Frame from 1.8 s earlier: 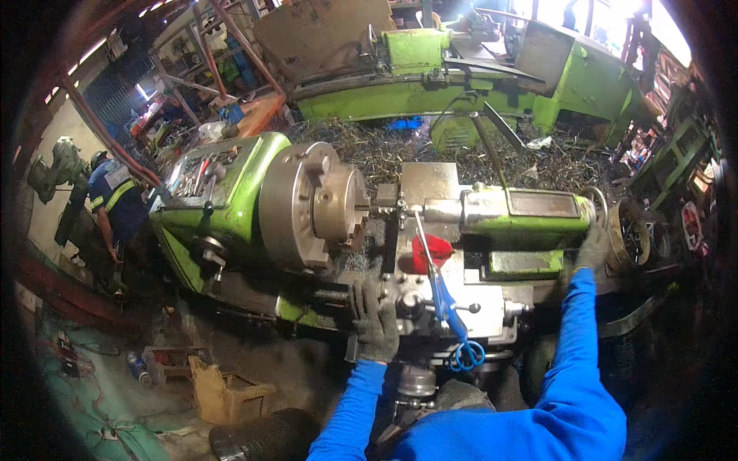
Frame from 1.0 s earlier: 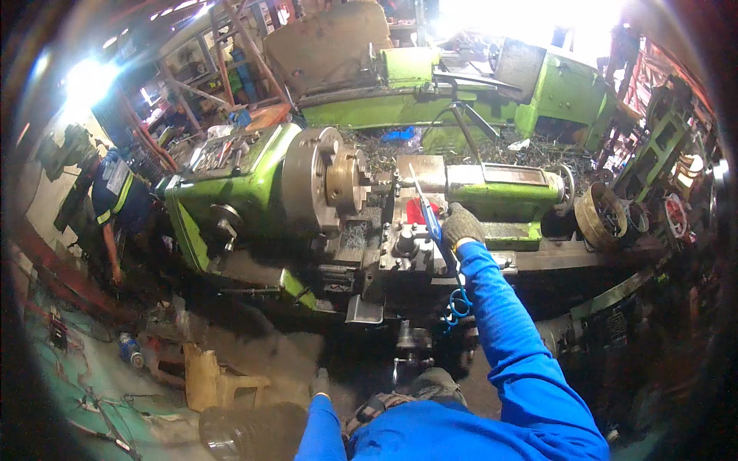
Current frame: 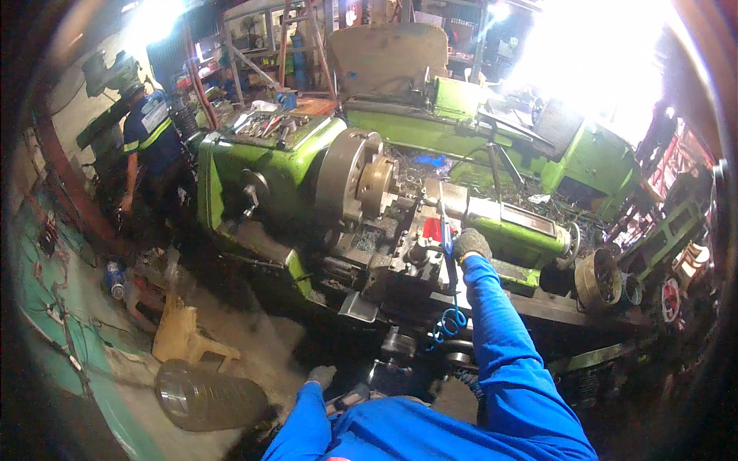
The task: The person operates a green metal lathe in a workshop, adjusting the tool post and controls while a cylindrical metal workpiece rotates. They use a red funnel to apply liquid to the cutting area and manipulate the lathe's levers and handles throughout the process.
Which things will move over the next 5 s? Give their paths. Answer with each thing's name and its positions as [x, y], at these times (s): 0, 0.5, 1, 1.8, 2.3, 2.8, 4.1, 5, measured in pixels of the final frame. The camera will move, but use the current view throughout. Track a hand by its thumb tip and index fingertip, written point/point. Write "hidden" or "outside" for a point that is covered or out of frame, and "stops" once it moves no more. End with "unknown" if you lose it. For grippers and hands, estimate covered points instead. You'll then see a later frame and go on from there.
left hand: [332, 371]/[329, 371] [339, 381]/[330, 381] [347, 387]/[337, 388] [338, 386]/[336, 387] [330, 387]/[329, 387] [330, 391]/[326, 390] [337, 385]/[334, 385] [325, 369]/[325, 367]
right hand: [456, 235]/[461, 239] [449, 239]/[451, 237] [445, 238]/[443, 231] [456, 236]/[455, 237] [452, 237]/[456, 239] [445, 234]/[447, 237] [440, 236]/[438, 237] [459, 245]/[461, 249]

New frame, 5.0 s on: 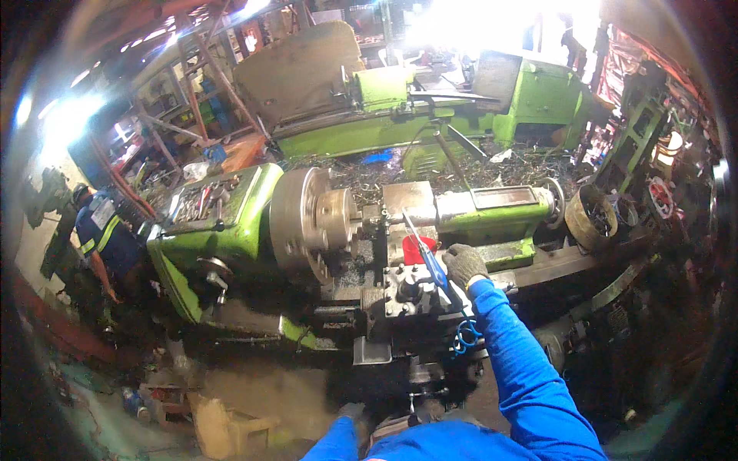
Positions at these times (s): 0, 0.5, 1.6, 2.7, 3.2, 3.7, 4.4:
blue air blow gun: [434, 266] [434, 266] [432, 267] [395, 229] [383, 236] stops
left hand: [364, 406]/[363, 403] [293, 342]/[300, 343] [334, 376]/[324, 367] [337, 374]/[320, 373] [333, 391]/[318, 391] [339, 389]/[325, 392] [340, 389]/[327, 391]
right hand: [445, 255]/[448, 256] [449, 257]/[451, 257] [434, 291]/[447, 260] [392, 239]/[396, 230] [387, 244]/[393, 234] [387, 242]/[393, 233] [392, 248]/[395, 240]

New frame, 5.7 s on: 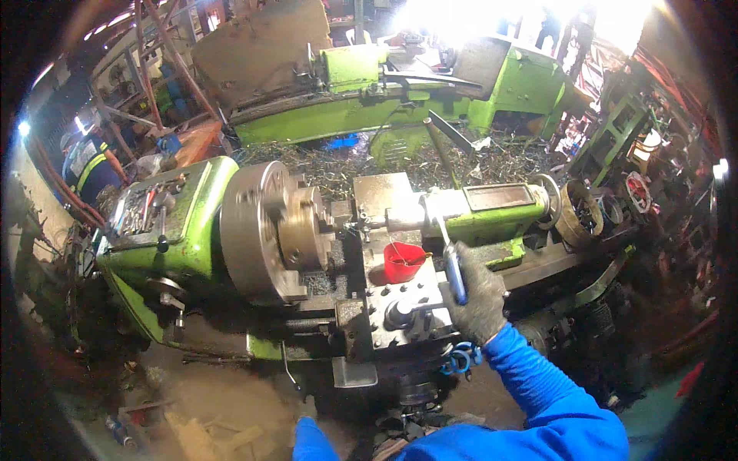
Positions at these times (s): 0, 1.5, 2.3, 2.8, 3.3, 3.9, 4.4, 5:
blue air blow gun: [454, 274] [428, 297] stops
small red-handled brush: hidden [361, 213] [347, 214] [347, 212] [351, 205] [348, 222] [425, 219] [409, 228]
bent metal lathe lever with black knob: [287, 368] [247, 354] [289, 368] [286, 364] [288, 368] [249, 354] hidden hidden
left hand: [313, 396]/[302, 398] [246, 363]/[263, 355] [319, 389]/[300, 382] [308, 381]/[286, 378] [301, 387]/[304, 386] [251, 358]/[270, 353] [315, 407]/[308, 409] [328, 413]/[320, 411]
right hand: [438, 291]/[458, 247] [385, 207]/[382, 203] [360, 211]/[360, 205] [351, 206]/[356, 205] [346, 186]/[352, 183] [348, 204]/[356, 200] [433, 206]/[433, 203] [427, 218]/[424, 214]

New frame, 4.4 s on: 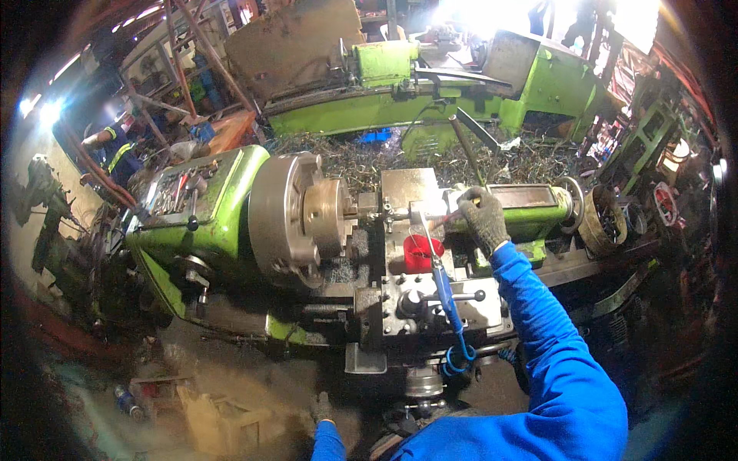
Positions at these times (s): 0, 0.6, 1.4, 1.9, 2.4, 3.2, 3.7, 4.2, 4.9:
small red-handled brush: [451, 216] [434, 222] hidden hidden [363, 211] hidden hidden hidden hidden
left hand: [323, 390]/[317, 392] [335, 396]/[327, 394] [343, 440]/[337, 441] [357, 445]/[353, 446] [348, 440]/[344, 435] [338, 381]/[339, 374] unknown
right hand: [459, 203]/[460, 200] [452, 214]/[450, 211] [370, 201]/[374, 195] [363, 194]/[369, 189] [367, 201]/[370, 196] [449, 223]/[454, 218] [465, 227]/[468, 218] [472, 239]/[472, 231] [455, 257]/[455, 253]

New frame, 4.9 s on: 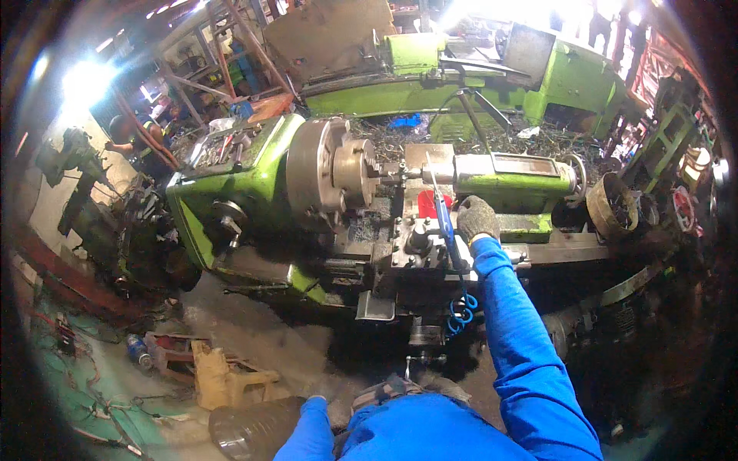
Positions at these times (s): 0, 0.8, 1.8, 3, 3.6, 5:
left hand: [340, 387]/[334, 385] [350, 404]/[346, 401] [365, 380]/[365, 376] [365, 388]/[365, 386] [374, 386]/[371, 385] [352, 357]/[350, 355]

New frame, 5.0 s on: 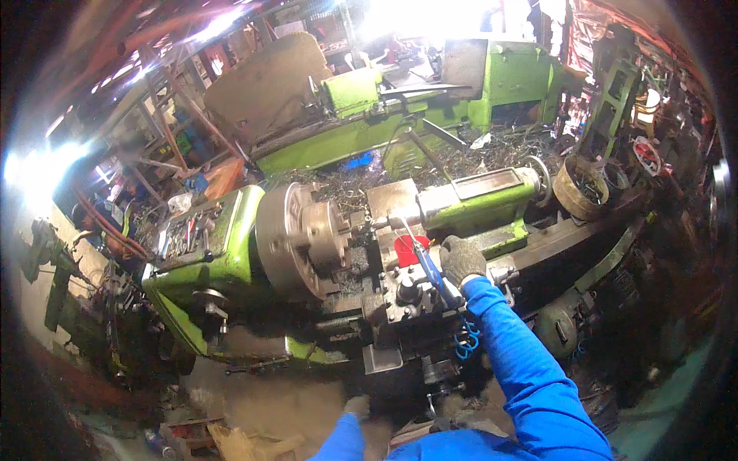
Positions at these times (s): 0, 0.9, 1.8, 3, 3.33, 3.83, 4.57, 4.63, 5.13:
left hand: [370, 405]/[368, 403] [334, 385]/[324, 380] [383, 442]/[374, 440] [393, 427]/[392, 431] [401, 439]/[393, 440] [391, 435]/[393, 438] stops
right hand: [443, 249]/[446, 250] [454, 230]/[455, 226] [420, 246]/[414, 241] [435, 228]/[435, 227] [438, 203]/[437, 202] [367, 204]/[370, 204] stops

